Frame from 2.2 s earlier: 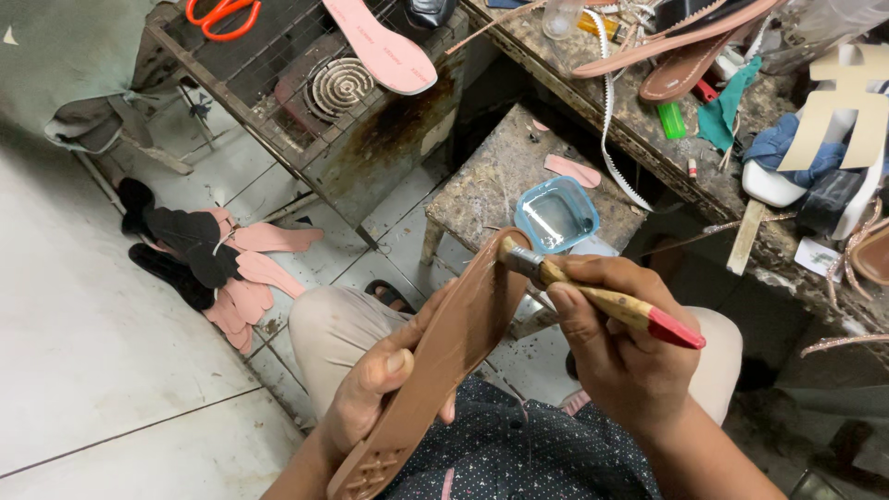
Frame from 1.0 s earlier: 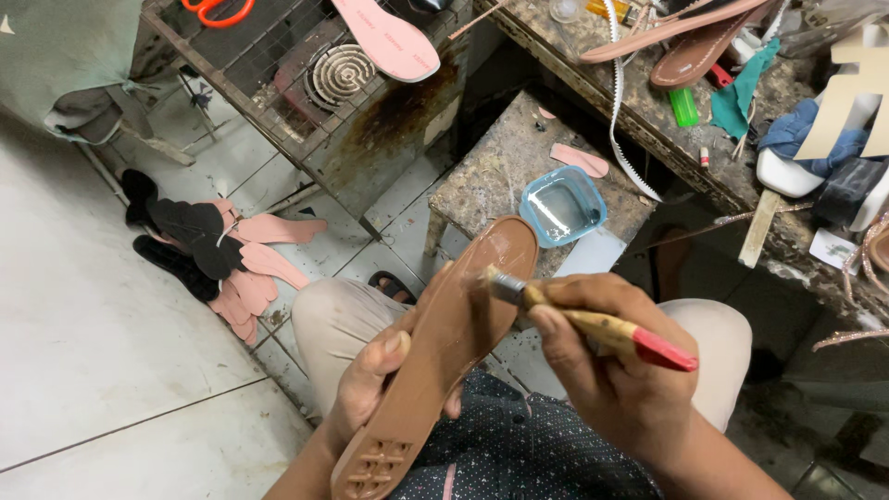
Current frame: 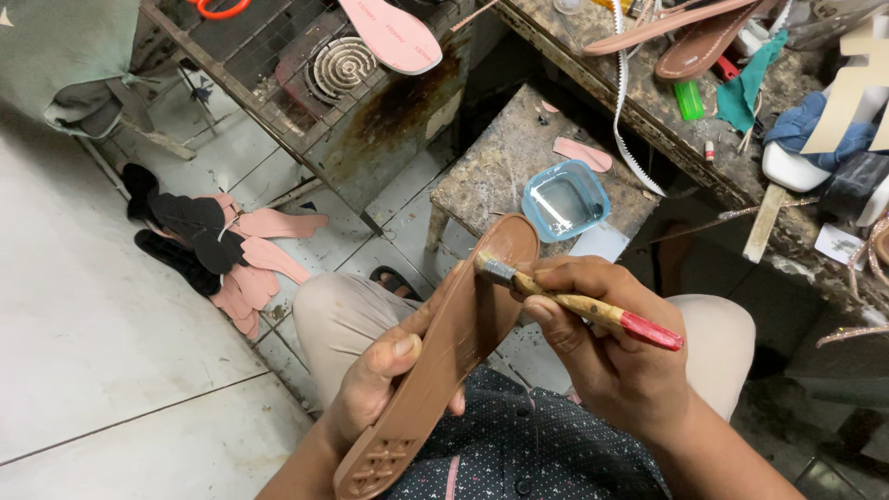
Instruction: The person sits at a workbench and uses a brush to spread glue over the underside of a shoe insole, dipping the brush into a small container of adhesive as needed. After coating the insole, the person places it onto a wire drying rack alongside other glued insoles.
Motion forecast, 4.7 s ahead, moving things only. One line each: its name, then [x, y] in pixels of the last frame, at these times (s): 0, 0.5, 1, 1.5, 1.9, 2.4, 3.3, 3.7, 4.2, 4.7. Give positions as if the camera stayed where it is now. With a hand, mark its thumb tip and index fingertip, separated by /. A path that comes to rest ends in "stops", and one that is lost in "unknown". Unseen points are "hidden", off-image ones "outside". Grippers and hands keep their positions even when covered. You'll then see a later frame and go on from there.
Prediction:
brown shoe sole: [438, 361] [439, 362] [442, 354] [444, 344] [440, 333] [446, 308] [457, 296] [454, 288] [452, 287] [451, 270]
wooden brush with red tip: [575, 304] [556, 324] [543, 330] [533, 331] [527, 357] [557, 288] [534, 318] [520, 342] [585, 259] [531, 292]
left hand: [410, 341]/[466, 281] [408, 338]/[461, 282] [420, 317]/[463, 266] [425, 297]/[470, 242] [415, 289]/[467, 255] [413, 264]/[472, 247] [429, 253]/[486, 241] [427, 246]/[477, 221] [431, 243]/[485, 221] [419, 223]/[469, 213]
right hand: [537, 311]/[543, 278] [516, 334]/[526, 303] [503, 341]/[516, 311] [493, 345]/[506, 312] [505, 362]/[507, 335] [530, 298]/[532, 270] [511, 330]/[513, 295] [491, 352]/[492, 318] [545, 270]/[547, 245] [512, 307]/[506, 282]

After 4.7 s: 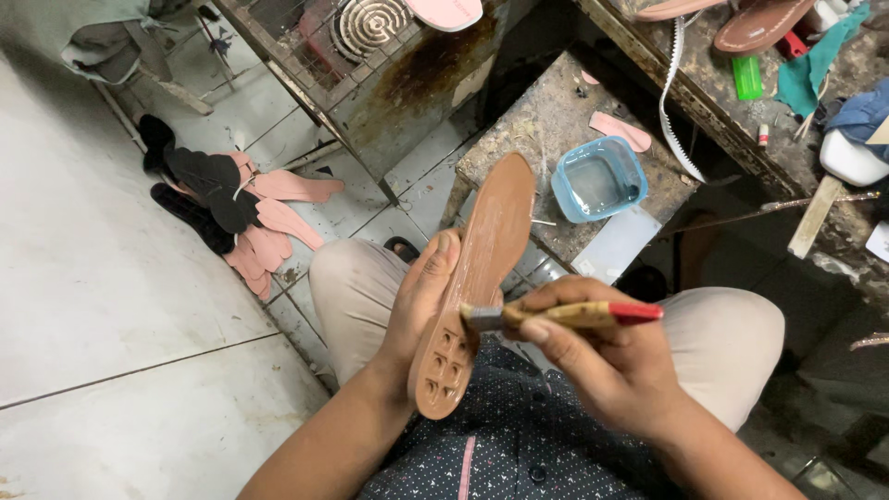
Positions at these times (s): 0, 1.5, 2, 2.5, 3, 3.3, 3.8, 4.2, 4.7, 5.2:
brown shoe sole: [474, 282] [482, 256] [368, 280] [350, 271] [521, 299] [529, 312] [524, 306] [524, 297] [528, 289] [519, 289]
wooden brush with red tip: [558, 317] [521, 381] [632, 160] [637, 166] [655, 333] [611, 373] [617, 362] [624, 339] [629, 330] [601, 355]
left hand: [444, 233]/[495, 220] [440, 264]/[472, 215] [250, 294]/[338, 280] [302, 330]/[283, 270] [441, 366]/[456, 259] [474, 383]/[491, 271] [469, 387]/[477, 276] [486, 396]/[494, 297] [490, 388]/[493, 296] [487, 387]/[493, 299]
right hand: [537, 331]/[532, 303] [498, 378]/[498, 351] [612, 172]/[626, 167] [617, 178]/[630, 167] [609, 337]/[616, 301] [554, 375]/[563, 346] [569, 352]/[585, 322] [576, 339]/[589, 308] [576, 329]/[592, 304] [547, 354]/[566, 322]

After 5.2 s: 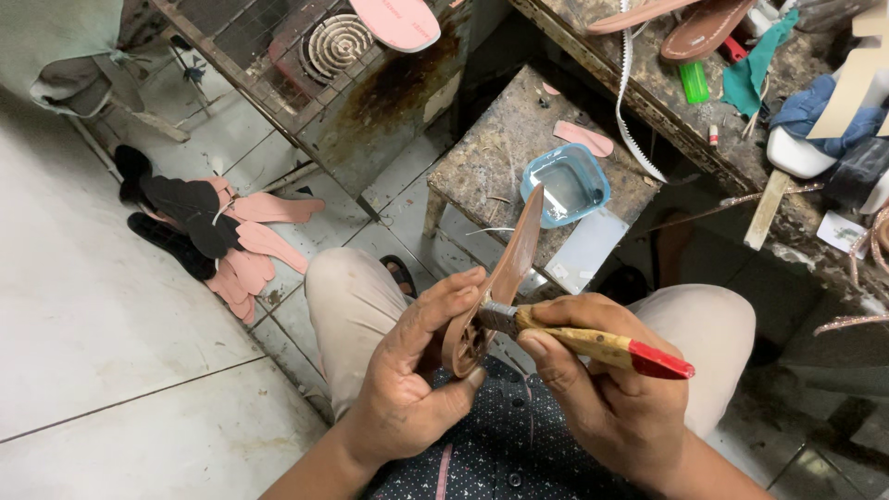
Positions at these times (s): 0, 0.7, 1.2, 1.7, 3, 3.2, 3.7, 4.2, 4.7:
brown shoe sole: [500, 285] [498, 300] [495, 310] [489, 318] [471, 306] [507, 322] [499, 313] [494, 316] [469, 314]
wooden brush with red tip: [581, 340] [561, 370] [554, 380] [539, 397] [638, 216] [644, 318] [572, 388] [589, 358] [591, 352]
left hand: [476, 382]/[475, 295] [474, 387]/[475, 290] [467, 389]/[473, 296] [463, 391]/[471, 291] [400, 311]/[411, 224] [446, 329]/[453, 233] [465, 344]/[469, 243] [470, 342]/[474, 241] [438, 310]/[477, 226]
right hand: [530, 344]/[546, 311] [508, 381]/[520, 344] [504, 373]/[517, 343] [491, 398]/[498, 363] [621, 227]/[619, 217] [587, 323]/[595, 281] [505, 368]/[522, 333] [518, 342]/[533, 309] [519, 332]/[538, 297]

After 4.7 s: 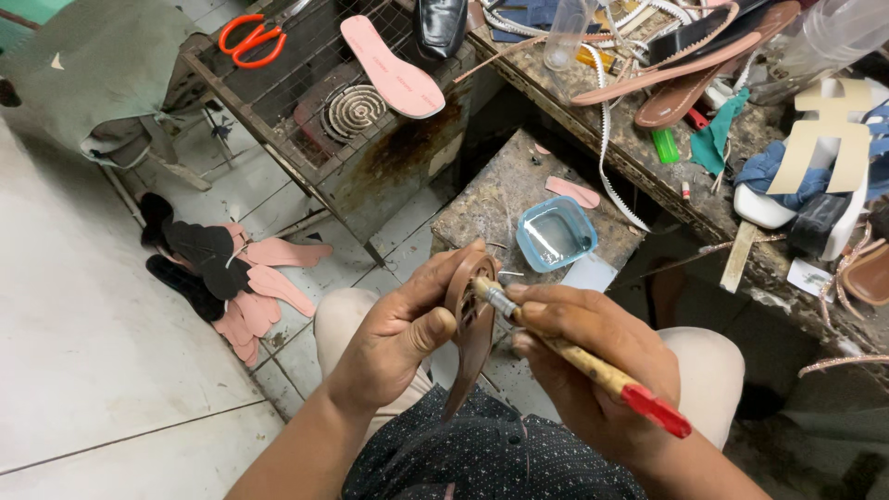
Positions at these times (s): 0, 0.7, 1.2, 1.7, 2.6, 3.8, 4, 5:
brown shoe sole: [472, 328] [444, 350] [422, 372] [375, 401] [390, 395] [397, 374] [394, 370] [416, 377]
wooden brush with red tip: [576, 356] [565, 348] [546, 357] [549, 337] [500, 376] [591, 225] [600, 253] [536, 335]
left hand: [446, 321]/[479, 254] [446, 313]/[486, 256] [441, 296]/[486, 259] [418, 268]/[479, 282] [440, 268]/[473, 293] [403, 304]/[454, 339] [402, 295]/[451, 332] [432, 310]/[474, 306]
right hand: [516, 341]/[531, 307] [506, 331]/[524, 300] [486, 338]/[505, 306] [498, 328]/[509, 300] [468, 375]/[466, 340] [573, 233]/[582, 223] [574, 254]/[581, 251] [501, 341]/[507, 317]

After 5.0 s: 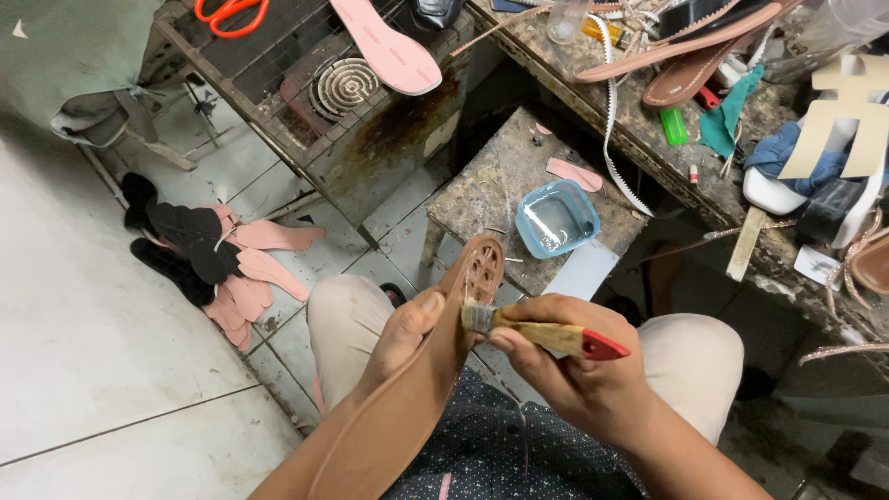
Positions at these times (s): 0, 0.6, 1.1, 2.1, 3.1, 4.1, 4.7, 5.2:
brown shoe sole: [417, 372] [419, 385] [414, 389] [399, 396] [407, 396] [406, 385] [400, 367] [413, 363]
wooden brush with red tip: [545, 332] [576, 308] [561, 321] [551, 335] [523, 360] [499, 391] [561, 350] [492, 377]
left hand: [433, 304]/[476, 297] [439, 319]/[487, 268] [436, 320]/[478, 278] [435, 320]/[481, 297] [427, 310]/[472, 306] [424, 293]/[463, 293] [414, 291]/[448, 299] [428, 283]/[454, 299]
right hand: [508, 339]/[514, 313] [531, 314]/[541, 285] [521, 327]/[523, 298] [519, 335]/[522, 303] [493, 365]/[490, 329] [470, 396]/[463, 360] [506, 352]/[506, 330] [469, 379]/[465, 359]

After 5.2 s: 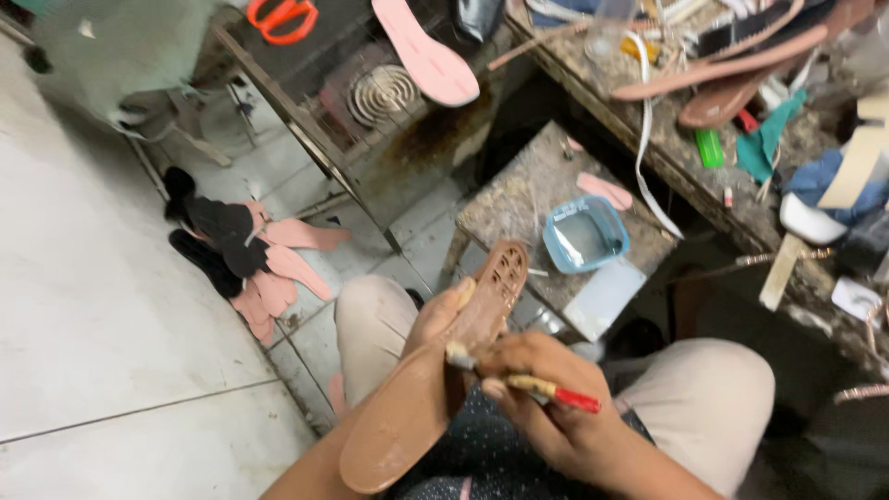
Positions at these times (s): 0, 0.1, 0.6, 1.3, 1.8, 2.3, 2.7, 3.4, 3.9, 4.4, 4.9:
brown shoe sole: [439, 364] [438, 353] [477, 317] [518, 345] [550, 350] [551, 351] [545, 360] [541, 367] [538, 370] [534, 366] [526, 367]
wooden brush with red tip: [522, 381] [526, 356] [589, 304] [695, 379] [640, 430] [609, 459] [602, 461] [613, 439] [619, 412] [580, 464] outside
left hand: [457, 287]/[482, 304] [459, 275]/[487, 292] [457, 284]/[533, 281] [489, 311]/[575, 308] [531, 316]/[609, 308] [536, 329]/[590, 296] [532, 331]/[601, 315] [523, 337]/[589, 317] [521, 337]/[587, 340] [519, 332]/[582, 314] [514, 330]/[565, 306]
right hand: [499, 381]/[497, 361] [500, 366]/[497, 346] [564, 319]/[560, 294] [637, 369]/[645, 343] [595, 421]/[607, 395] [569, 444]/[580, 417] [567, 451]/[580, 422] [574, 426]/[589, 404] [588, 401]/[605, 381] [545, 449]/[560, 427] [548, 476]/[562, 462]

